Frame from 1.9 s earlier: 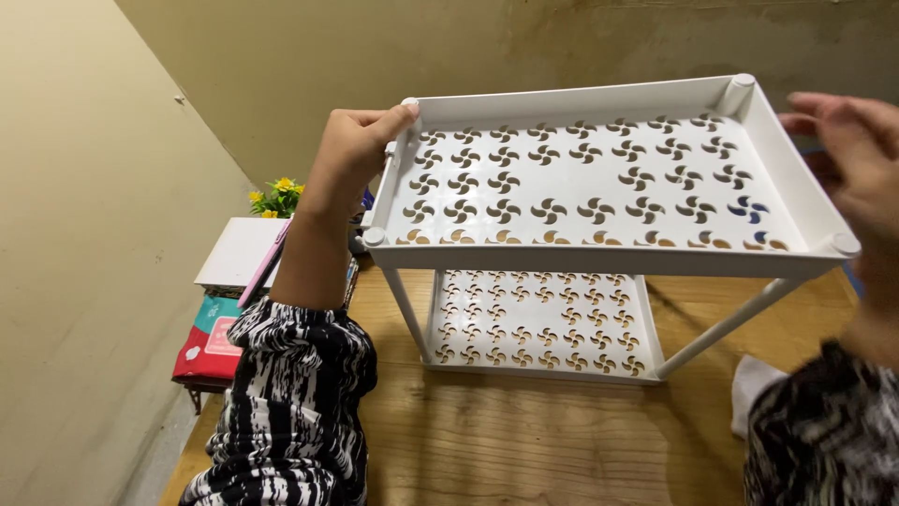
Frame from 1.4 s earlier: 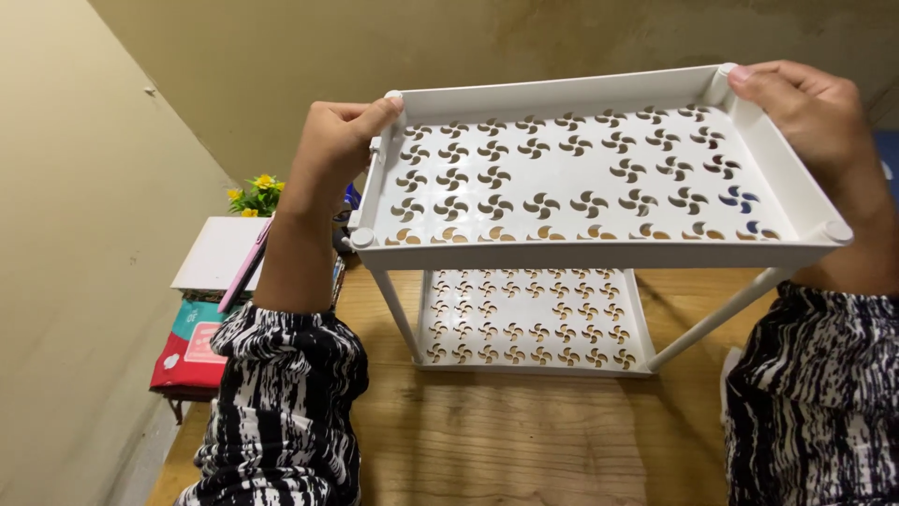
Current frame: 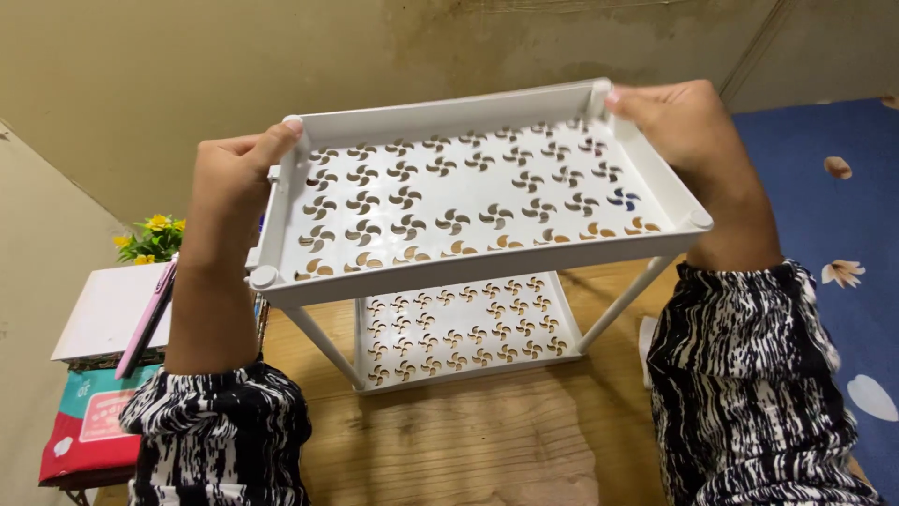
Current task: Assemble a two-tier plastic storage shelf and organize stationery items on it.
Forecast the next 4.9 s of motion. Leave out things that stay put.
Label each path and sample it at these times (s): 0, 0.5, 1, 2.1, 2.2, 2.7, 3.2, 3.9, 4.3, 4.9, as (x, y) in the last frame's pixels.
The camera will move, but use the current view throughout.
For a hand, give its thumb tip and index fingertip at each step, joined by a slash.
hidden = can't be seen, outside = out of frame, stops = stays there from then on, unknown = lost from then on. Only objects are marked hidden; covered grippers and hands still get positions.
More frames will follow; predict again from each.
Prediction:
white two-tier plastic shelf: (475, 246) (478, 252) (487, 242) (478, 262) (477, 263) (475, 261) (475, 259) (548, 193) (676, 167) (797, 185)
left hand: (291, 125)/(300, 150) (291, 123)/(301, 152) (299, 126)/(308, 158) (294, 342)/(303, 303) (300, 343)/(305, 305) (331, 385)/(245, 348) (403, 398)/(357, 336) (405, 401)/(368, 333) (405, 398)/(367, 332) (401, 391)/(364, 335)
right hand: (611, 90)/(598, 102) (618, 94)/(599, 81) (619, 91)/(580, 89) (738, 275)/(697, 250) (734, 272)/(698, 248) (642, 346)/(657, 335) (506, 395)/(501, 367) (573, 315)/(573, 303) (669, 293)/(660, 284) (714, 313)/(717, 304)

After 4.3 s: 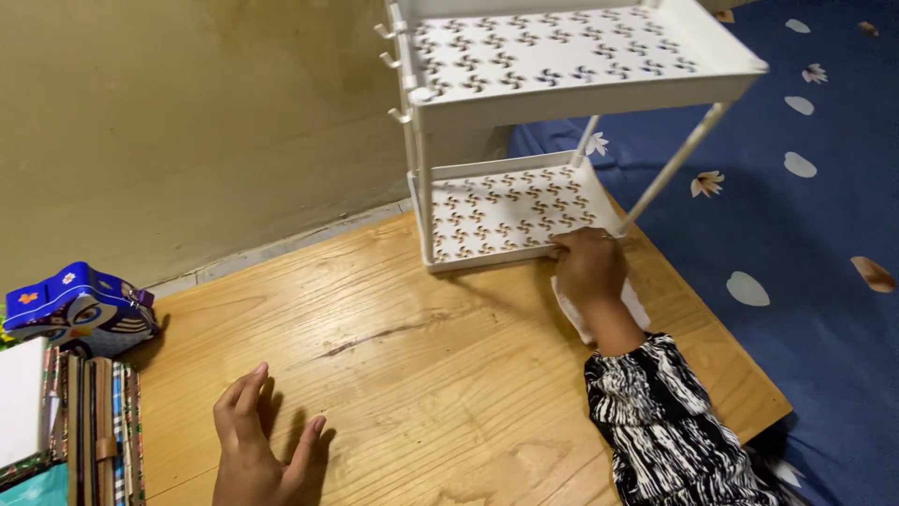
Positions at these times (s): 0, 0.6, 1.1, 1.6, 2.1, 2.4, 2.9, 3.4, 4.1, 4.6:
white two-tier plastic shelf: (541, 126) (642, 125) (636, 123) (638, 128) (491, 204) stops
pink and black pens: outside outside outside outside outside outside outside outside (179, 395) (151, 414)
left hand: (323, 422)/(259, 366) (319, 415)/(260, 369) (318, 412)/(261, 364) (319, 420)/(263, 366) (267, 446)/(220, 407) (77, 504)/(36, 492) outside outside (172, 452)/(156, 433) (142, 480)/(135, 475)
right hand: (561, 246)/(552, 239) (602, 255)/(603, 246) (592, 257)/(593, 248) (578, 255)/(584, 232) (471, 326)/(474, 304) (477, 321)/(479, 301) (488, 316)/(489, 298) stops

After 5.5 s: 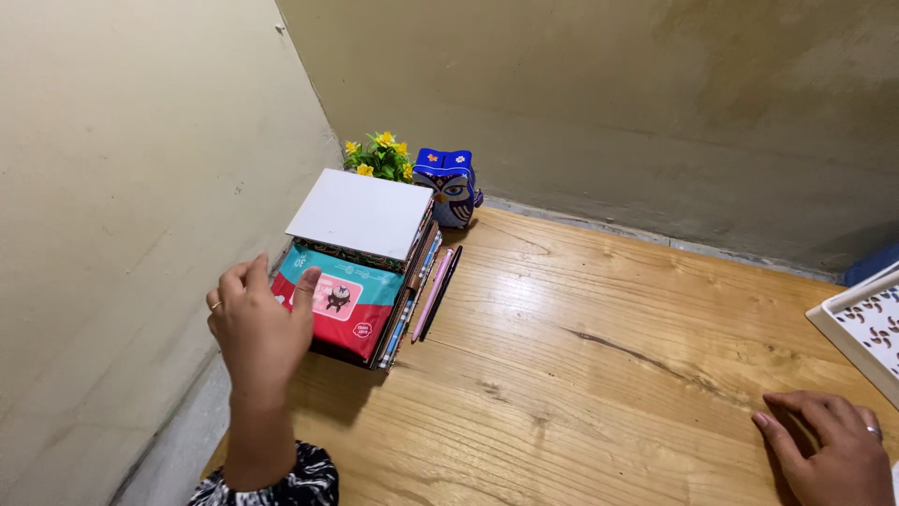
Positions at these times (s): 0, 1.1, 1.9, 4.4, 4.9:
red and teal wipes pack: (334, 298) (478, 312) (896, 445) outside hidden
left hand: (315, 275)/(265, 256) (459, 303)/(417, 255) (597, 397)/(594, 361) unknown
right hand: (762, 422)/(775, 403) (695, 418)/(700, 389) outside/(893, 417) (722, 401)/(753, 369) (653, 402)/(661, 374)

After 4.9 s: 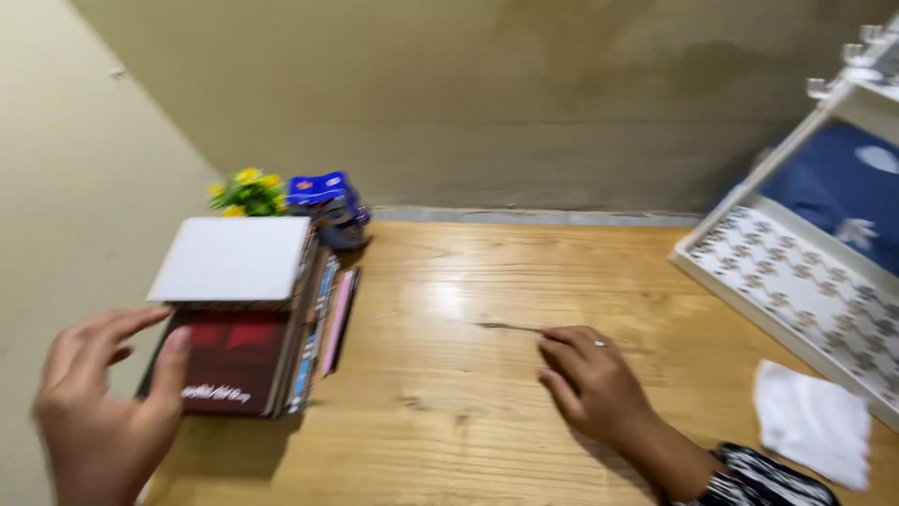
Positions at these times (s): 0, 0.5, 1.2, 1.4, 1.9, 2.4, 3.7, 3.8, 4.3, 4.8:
white notepad: (232, 259) (235, 261) (205, 256) (363, 305) (541, 394) (559, 401) stops
white wiping cloth: (812, 422) (812, 422) (787, 410) (781, 408) (741, 363) (701, 346) (546, 342) (543, 350) (565, 335) (581, 354)
left hand: (181, 332)/(162, 318) (200, 280)/(153, 291) (170, 251)/(139, 238) (316, 278)/(308, 265) (508, 357)/(494, 326) (512, 440)/(501, 359) (514, 465)/(494, 333) (513, 466)/(492, 333) (514, 470)/(491, 336) (510, 460)/(496, 355)
right hand: (542, 374)/(544, 346) (544, 375)/(541, 342) (707, 348)/(722, 344) (755, 358)/(784, 376) (685, 367)/(701, 341) (652, 357)/(665, 321) (505, 413)/(510, 336) (498, 420)/(505, 342) (518, 403)/(534, 327) (523, 440)/(540, 351)

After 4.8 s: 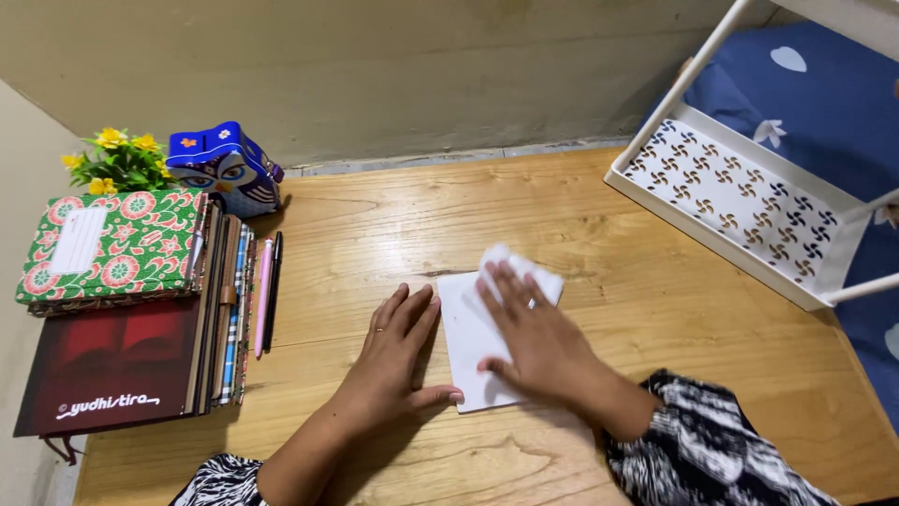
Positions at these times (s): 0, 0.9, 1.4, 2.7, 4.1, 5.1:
white wiping cloth: (517, 284) (479, 364) (490, 352) (498, 367) (482, 345) (472, 315)
left hand: (461, 400)/(434, 300) (464, 423)/(439, 302) (457, 439)/(440, 302) (467, 411)/(437, 302) (464, 426)/(426, 290) (464, 417)/(421, 285)
right hand: (471, 379)/(478, 287) (455, 471)/(455, 358) (460, 453)/(462, 345) (474, 466)/(470, 370) (459, 440)/(452, 339) (443, 408)/(441, 310)

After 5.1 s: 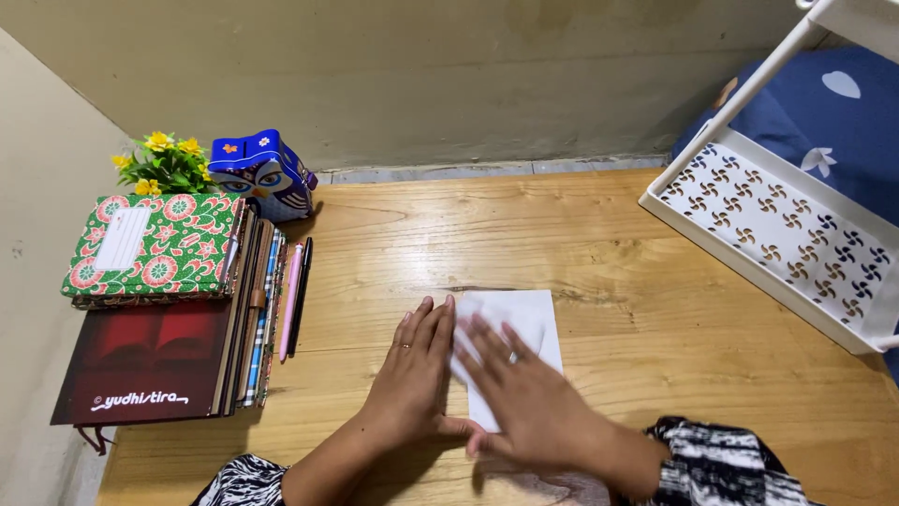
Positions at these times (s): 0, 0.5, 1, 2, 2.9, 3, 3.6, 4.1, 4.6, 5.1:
white notepad: (511, 357) (511, 357) (511, 357) (511, 357) (509, 344) (499, 332) stops
white wiping cloth: (496, 337) (495, 314) (534, 293) (518, 371) (537, 355) (553, 330) (535, 342) (521, 361) (512, 370) (511, 335)
left hand: (481, 441)/(444, 303) (481, 449)/(443, 303) (486, 451)/(462, 311) (486, 447)/(460, 312) (495, 423)/(462, 300) (492, 412)/(454, 294) (478, 425)/(453, 296) (482, 418)/(452, 295) stops
right hand: (461, 431)/(465, 331) (459, 409)/(461, 311) (491, 387)/(496, 294) (488, 478)/(489, 365) (500, 464)/(497, 355) (509, 430)/(515, 331) (498, 445)/(498, 345) (493, 469)/(484, 363) (485, 466)/(477, 363) (480, 418)/(480, 326)

